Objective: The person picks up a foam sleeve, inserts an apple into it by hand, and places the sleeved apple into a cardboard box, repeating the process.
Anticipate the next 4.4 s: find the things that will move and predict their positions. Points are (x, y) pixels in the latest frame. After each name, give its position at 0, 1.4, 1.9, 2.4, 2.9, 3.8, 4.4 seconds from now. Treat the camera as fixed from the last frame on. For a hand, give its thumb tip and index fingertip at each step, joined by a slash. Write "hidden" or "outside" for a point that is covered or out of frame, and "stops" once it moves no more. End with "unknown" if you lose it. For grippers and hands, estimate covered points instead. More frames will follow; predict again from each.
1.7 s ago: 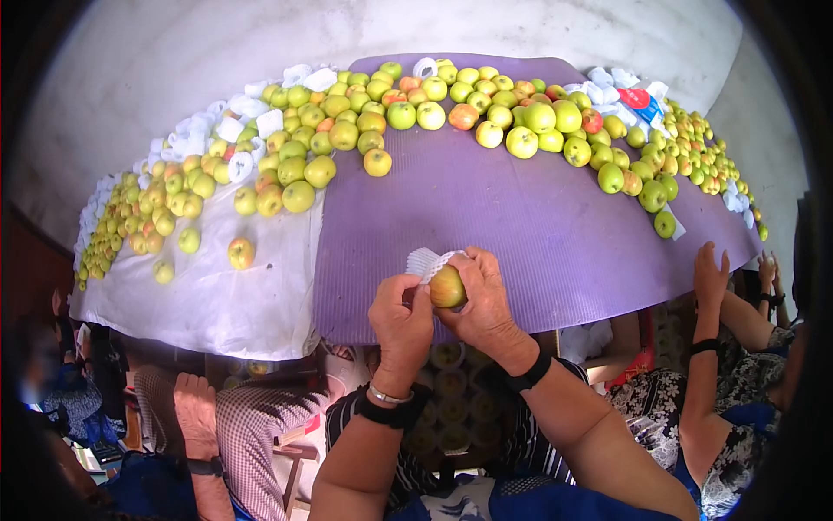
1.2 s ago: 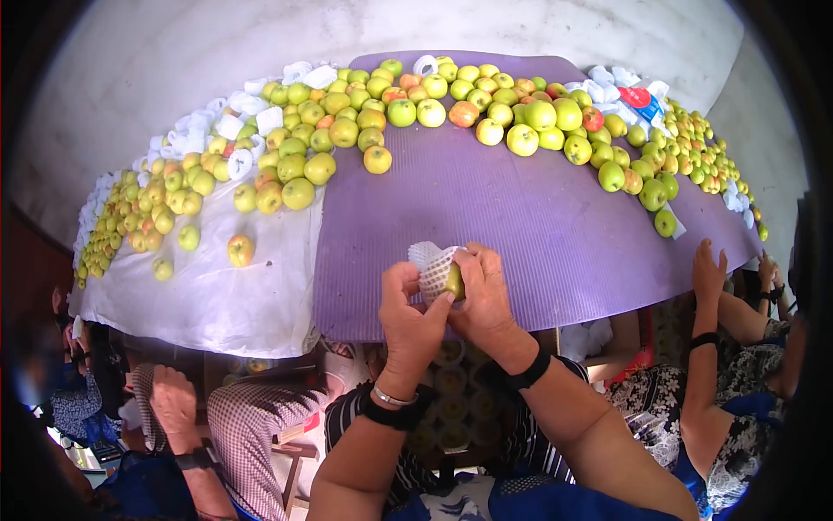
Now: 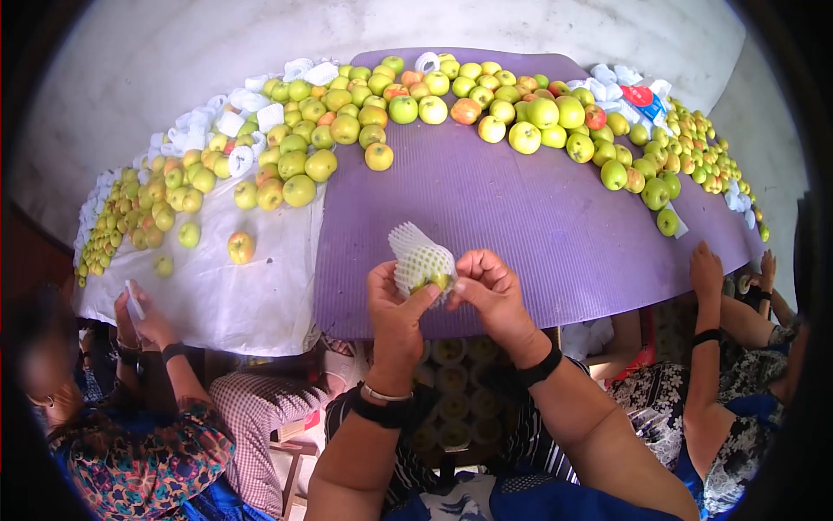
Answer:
yellow-green apple with red blush: (426, 272) (422, 276) (414, 279) (419, 287) (437, 285) (431, 283) (441, 287)
white foam net sleeve: (420, 259) (422, 263) (418, 264) (431, 273) (448, 277) (441, 273) (449, 277)
left hand: (431, 286)/(405, 261) (435, 284)/(412, 257) (426, 286)/(399, 262) (405, 283)/(412, 259) (456, 298)/(435, 263) (417, 280)/(422, 260) (417, 276)/(438, 263)
right hand: (457, 281)/(459, 269) (453, 289)/(458, 282) (438, 303)/(446, 294) (473, 276)/(478, 256) (487, 249)/(481, 246) (465, 277)/(485, 234) (462, 281)/(466, 260)

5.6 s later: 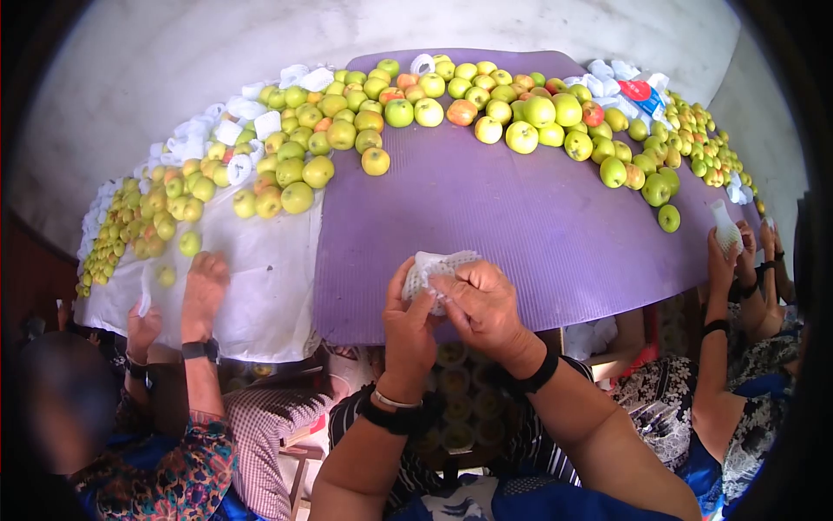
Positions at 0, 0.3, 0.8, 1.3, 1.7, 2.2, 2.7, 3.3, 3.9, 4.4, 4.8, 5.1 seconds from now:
yellow-green apple with red blush: (432, 284) (430, 277) (429, 282) (433, 290) (448, 301) (449, 301) (429, 292) (415, 302) (449, 314) (483, 366) (486, 339) (487, 338)
white foam net sleeve: (435, 274) (423, 275) (425, 274) (428, 282) (440, 293) (446, 300) (435, 296) (415, 304) (437, 316) (476, 368) (477, 340) (476, 338)
left hand: (433, 290)/(421, 263) (404, 295)/(420, 260) (391, 288)/(411, 255) (398, 282)/(422, 258) (404, 280)/(433, 266) (407, 282)/(432, 269) (399, 280)/(429, 264) (374, 282)/(416, 270) (385, 287)/(435, 283) unknown
right hand: (445, 293)/(440, 277) (436, 310)/(427, 296) (462, 291)/(467, 275) (467, 285)/(456, 264) (471, 271)/(470, 261) (480, 259)/(469, 271) (469, 269)/(462, 276) (456, 287)/(456, 253) (442, 343)/(431, 291) (482, 385)/(469, 357) (477, 355)/(479, 333) (471, 350)/(478, 330)

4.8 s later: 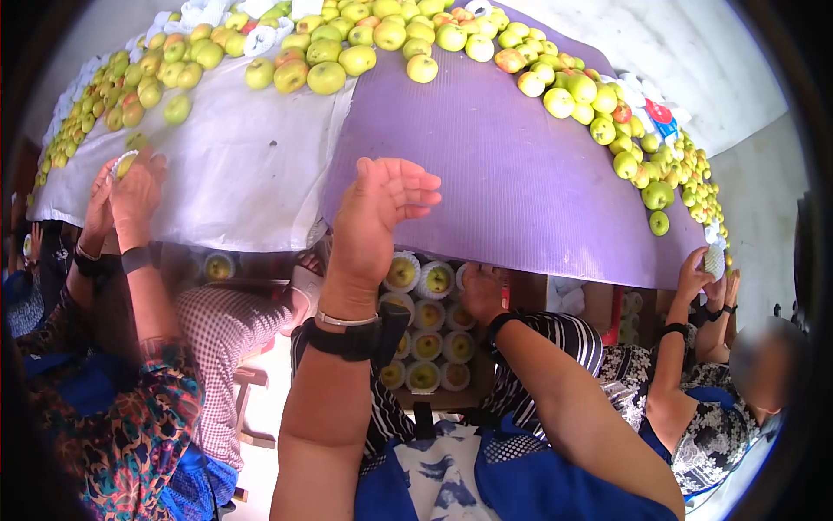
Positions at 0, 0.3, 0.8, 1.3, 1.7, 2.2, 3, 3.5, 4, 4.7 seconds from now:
left hand: (353, 157)/(418, 174) (352, 155)/(417, 174) (349, 151)/(417, 165) (588, 459)/(662, 328) (631, 394)/(677, 353) (651, 363)/(662, 317) (642, 349)/(644, 342) (580, 311)/(541, 339) (489, 271)/(474, 256) unknown
right hand: (464, 292)/(470, 270) (455, 286)/(467, 267) (455, 289)/(476, 257) (435, 352)/(434, 343) (426, 340)/(425, 332) (426, 337)/(423, 327) (430, 340)/(426, 333) (416, 321)/(420, 320) (475, 255)/(435, 264) (488, 240)/(462, 267)

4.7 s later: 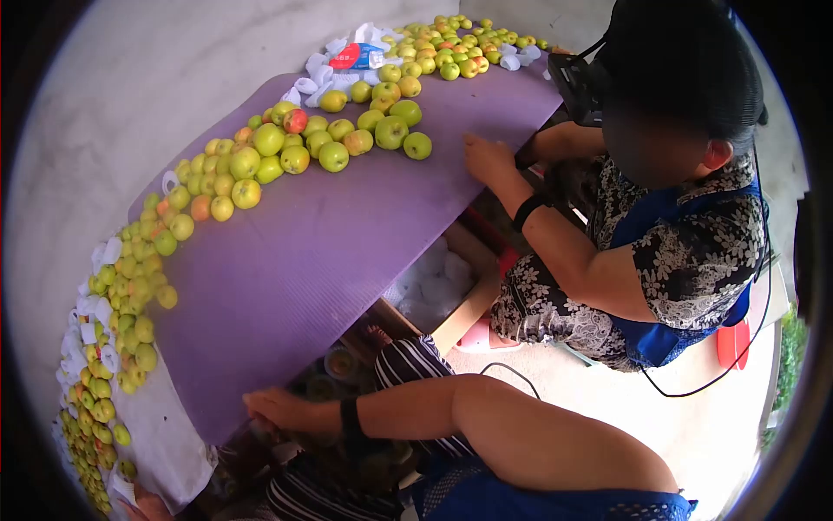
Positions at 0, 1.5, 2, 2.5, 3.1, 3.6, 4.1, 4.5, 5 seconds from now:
right hand: (245, 396)/(257, 419) (247, 421)/(260, 421) (258, 431)/(266, 425) (264, 430)/(268, 422) (266, 432)/(270, 421) (270, 433)/(264, 421) (272, 437)/(270, 424) (259, 430)/(262, 424) (423, 307)/(427, 309)

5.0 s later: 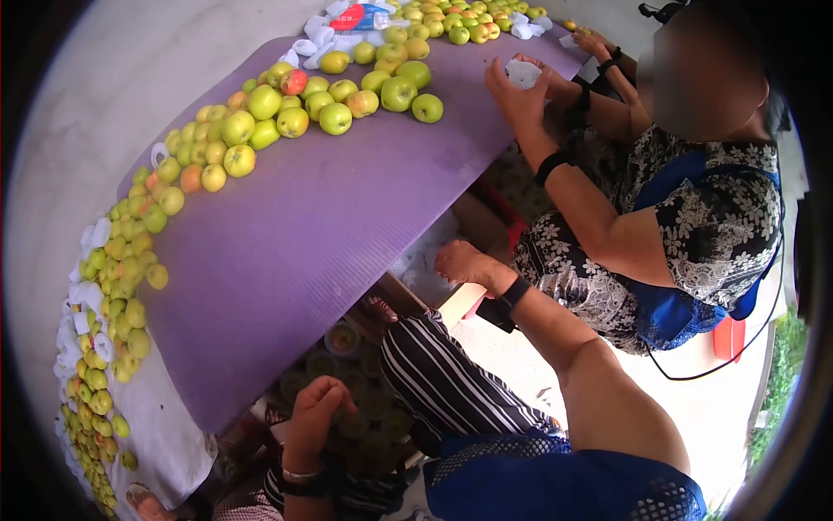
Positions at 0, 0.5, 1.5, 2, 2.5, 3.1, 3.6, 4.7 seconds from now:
white foam net sleeve: hidden hidden (374, 306) (204, 377) (220, 377) (217, 354) (229, 319) (208, 351)
left hand: (334, 388)/(343, 395) (338, 366)/(344, 372) (288, 402)/(307, 387) (199, 389)/(190, 365) (224, 379)/(210, 363) (224, 366)/(214, 374) (218, 361)/(226, 367) (198, 366)/(193, 361)
right hand: (433, 272)/(437, 274) (395, 259)/(391, 253) (378, 273)/(377, 272) (196, 365)/(184, 352) (213, 371)/(200, 363) (226, 338)/(218, 332) (241, 294)/(227, 290) (235, 378)/(213, 334)

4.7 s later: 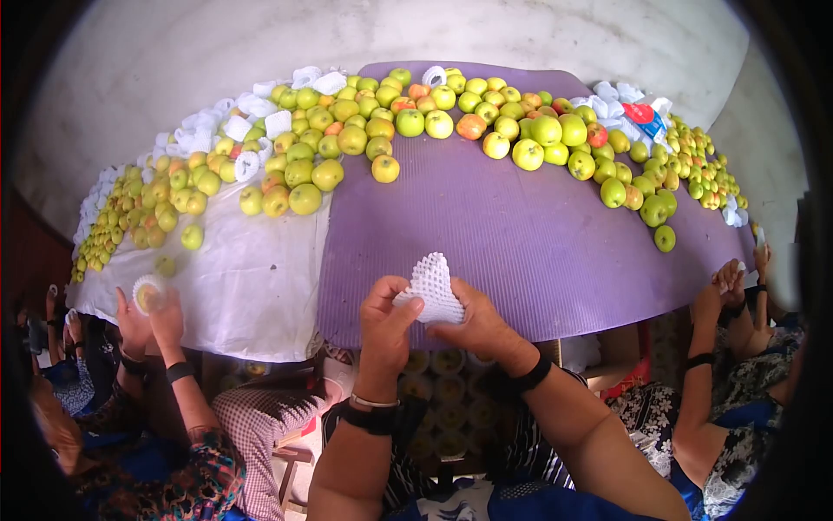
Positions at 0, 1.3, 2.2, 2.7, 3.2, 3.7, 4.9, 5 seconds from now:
white foam net sleeve: (431, 292) hidden (444, 341) (437, 317) (424, 315) (425, 317) (413, 279) (414, 279)
left hand: (421, 299)/(412, 289) (496, 408)/(469, 418) (446, 399)/(436, 412) (370, 312)/(380, 312) (398, 309)/(399, 299) (409, 306)/(410, 295) (381, 283)/(385, 280) (384, 283)/(385, 278)
right hand: (430, 332)/(434, 278) (403, 347)/(437, 347) (404, 340)/(436, 344) (433, 317)/(445, 318) (438, 316)/(450, 314) (439, 317)/(449, 314) (539, 122)/(557, 145) (537, 122)/(556, 144)

